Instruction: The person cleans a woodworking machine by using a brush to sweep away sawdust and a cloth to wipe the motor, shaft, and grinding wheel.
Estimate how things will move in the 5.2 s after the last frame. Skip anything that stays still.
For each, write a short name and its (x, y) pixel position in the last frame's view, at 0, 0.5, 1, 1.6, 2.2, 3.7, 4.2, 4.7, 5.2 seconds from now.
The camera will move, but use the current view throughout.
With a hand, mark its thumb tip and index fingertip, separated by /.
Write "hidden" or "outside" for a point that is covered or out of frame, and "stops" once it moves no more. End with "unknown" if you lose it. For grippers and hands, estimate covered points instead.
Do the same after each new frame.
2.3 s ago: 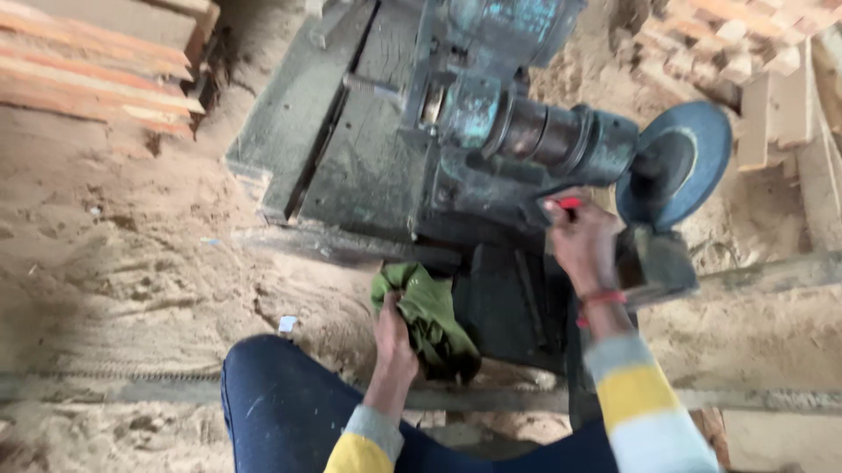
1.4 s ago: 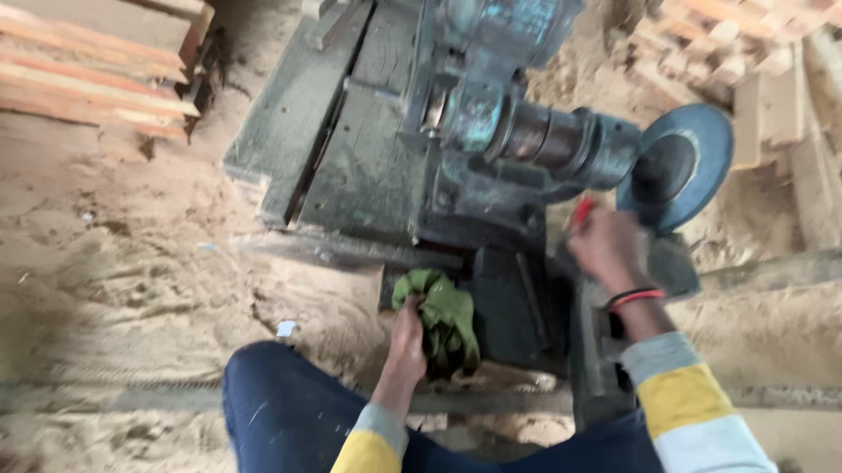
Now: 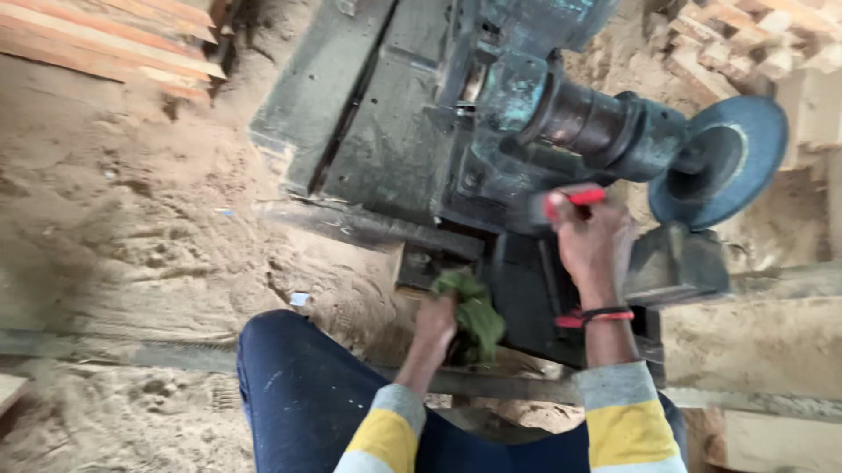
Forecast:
red-handled paintbrush: (559, 202) (453, 226) (448, 226) (393, 196) (430, 269) (506, 255) (502, 278) (702, 246) (401, 249)
green cloth: (471, 313) (453, 316) (443, 312) (453, 322) (429, 316) (437, 301) (446, 305) (599, 298) (578, 296)
left hand: (450, 288)/(445, 299) (421, 295)/(432, 293) (420, 296)/(422, 291) (433, 299)/(437, 295) (403, 300)/(412, 288) (414, 286)/(409, 290) (431, 290)/(421, 283) (627, 310)/(581, 247) (410, 248)/(419, 243)
right hand: (554, 206)/(548, 209) (451, 222)/(450, 222) (448, 228)/(441, 226) (404, 198)/(399, 198) (421, 284)/(429, 283) (496, 257)/(508, 268) (502, 268)/(508, 284) (718, 239)/(714, 239) (484, 217)/(475, 209)

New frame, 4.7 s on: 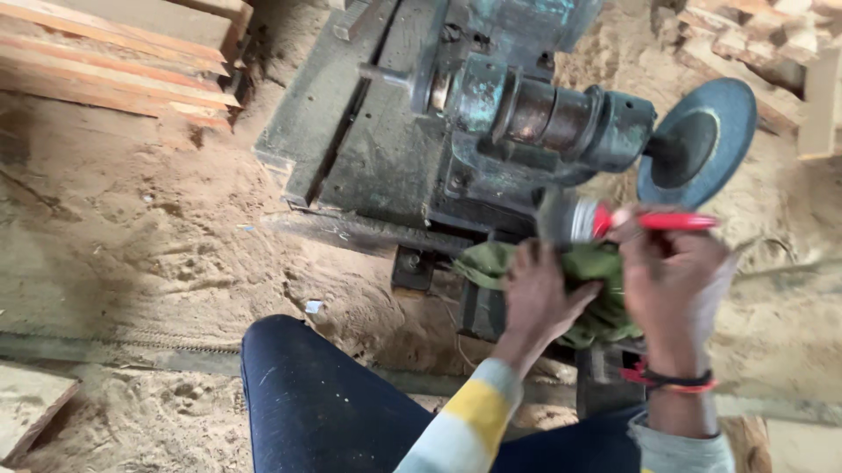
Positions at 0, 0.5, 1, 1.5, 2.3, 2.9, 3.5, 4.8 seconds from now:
red-handled paintbrush: (616, 221) (379, 250) (374, 241) (455, 201) (345, 167) (289, 151) (389, 192) (383, 127)
green cloth: (579, 286) (560, 293) stops
left hand: (592, 293)/(545, 236) (385, 248)/(395, 244) (387, 236)/(383, 226) (468, 213)/(476, 204) (352, 167)/(346, 166) (305, 158)/(294, 165) (394, 202)/(396, 192) (396, 129)/(392, 132)
right hand: (626, 212)/(628, 213) (446, 215)/(442, 209) (435, 224)/(433, 217) (501, 230)/(501, 228) (501, 231)/(504, 230) (498, 224)/(501, 224) (451, 186)/(460, 191) (448, 181)/(457, 188)

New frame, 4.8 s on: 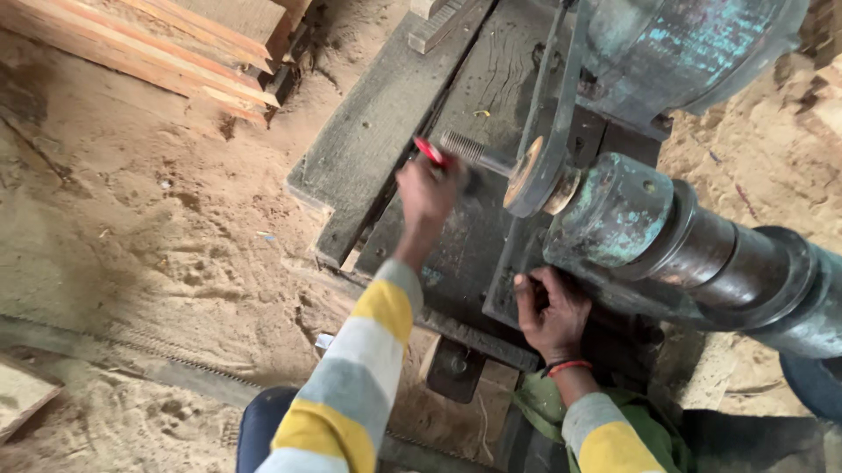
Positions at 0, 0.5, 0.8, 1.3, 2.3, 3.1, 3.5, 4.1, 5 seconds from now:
red-handled paintbrush: (439, 159) (373, 156) (415, 173) (389, 137) (246, 161) (265, 161) (257, 111) (447, 138) (421, 95)
left hand: (457, 166)/(450, 168) (395, 169)/(399, 161) (423, 180)/(426, 181) (390, 130)/(399, 131) (269, 162)/(264, 166) (282, 162)/(278, 152) (280, 109)/(268, 108) (441, 150)/(445, 139) (425, 88)/(421, 87)
right hand: (518, 275)/(528, 283) (522, 276)/(532, 285) (524, 277)/(530, 286) (523, 282)/(529, 293) (464, 246)/(471, 253) (464, 240)/(471, 245) (458, 238)/(463, 241) (459, 242)/(464, 247) (457, 247)/(460, 247)

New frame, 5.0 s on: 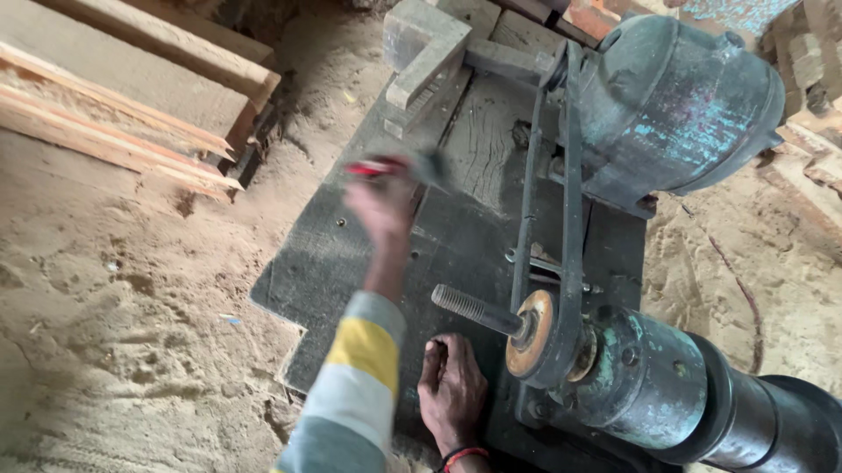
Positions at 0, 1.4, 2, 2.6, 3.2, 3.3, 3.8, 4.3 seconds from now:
red-handled paintbrush: (392, 168) (314, 229) (234, 240) (159, 244) (231, 320) (260, 345) outside outside
left hand: (396, 161)/(392, 159) (317, 231)/(315, 227) (260, 238)/(252, 236) (175, 237)/(164, 227) (235, 319)/(220, 312) (259, 344)/(242, 343) outside outside
right hand: (433, 346)/(436, 345) (432, 343)/(437, 343) (433, 339)/(439, 339) (438, 336)/(445, 336) (433, 324)/(440, 323) (424, 332)/(423, 331) outside outside

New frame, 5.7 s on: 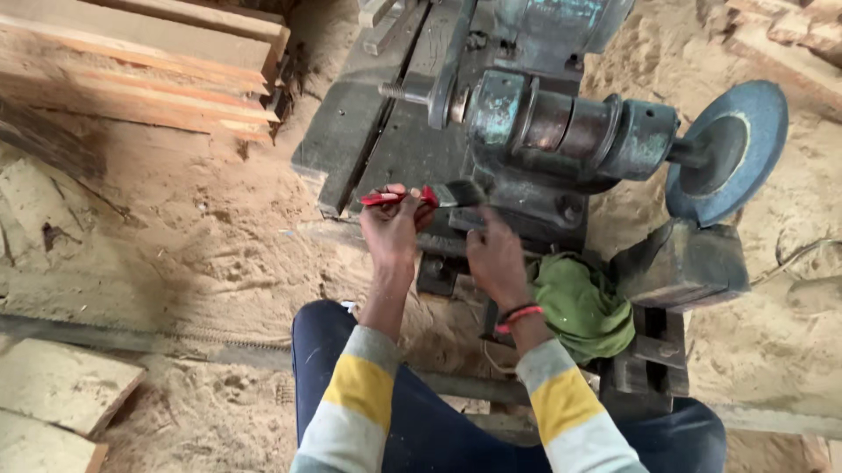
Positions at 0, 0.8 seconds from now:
red-handled paintbrush: (422, 198) (534, 216)
left hand: (413, 191)/(403, 190) (479, 207)/(459, 185)
right hand: (473, 237)/(479, 210) (516, 216)/(510, 239)

